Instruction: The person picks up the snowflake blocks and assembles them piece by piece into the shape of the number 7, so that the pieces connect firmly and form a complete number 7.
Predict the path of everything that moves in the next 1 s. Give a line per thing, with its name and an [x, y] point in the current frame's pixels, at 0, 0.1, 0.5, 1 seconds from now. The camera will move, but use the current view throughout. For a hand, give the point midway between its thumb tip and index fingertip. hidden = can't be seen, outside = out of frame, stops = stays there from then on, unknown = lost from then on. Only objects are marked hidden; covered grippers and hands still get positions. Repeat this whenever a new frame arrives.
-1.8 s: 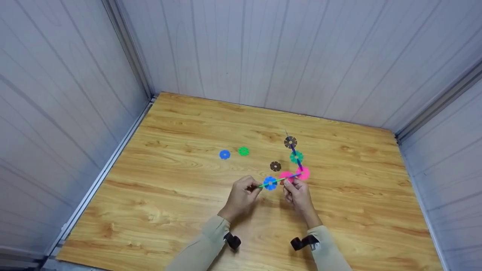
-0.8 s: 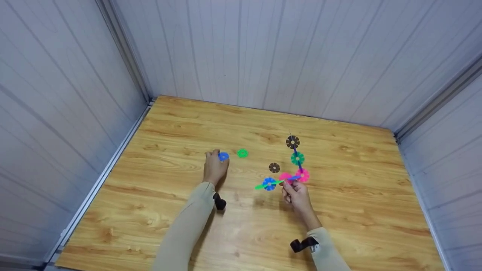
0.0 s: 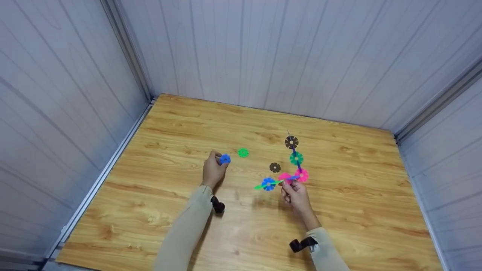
blue snowflake block: [224, 159] [226, 161] [244, 176] [248, 185]
left hand: [223, 158] [223, 160] [238, 174] [244, 182]

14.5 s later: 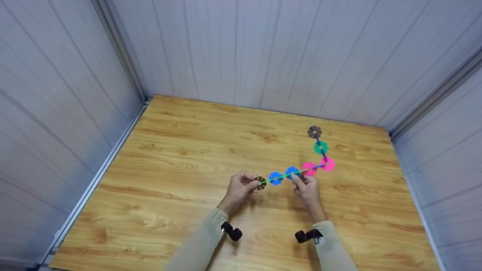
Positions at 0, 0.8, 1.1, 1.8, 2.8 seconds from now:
multicolored snowflake block chain: [310, 169] [302, 169] [298, 169] [286, 177] [278, 167]
green snowflake block: [284, 176] [284, 188] [285, 194] [282, 203] [280, 187]
blue snowflake block: [276, 178] [278, 193] [279, 201] [280, 211] [279, 196]
green snowflake block: [267, 181] [271, 201] [275, 210] [279, 222] [280, 204]
brown snowflake block: [260, 183] [265, 206] [270, 218] [277, 230] [280, 213]
left hand: [255, 181] [254, 168] [251, 157] [243, 148] [238, 150]
right hand: [292, 177] [291, 183] [289, 187] [285, 193] [279, 179]

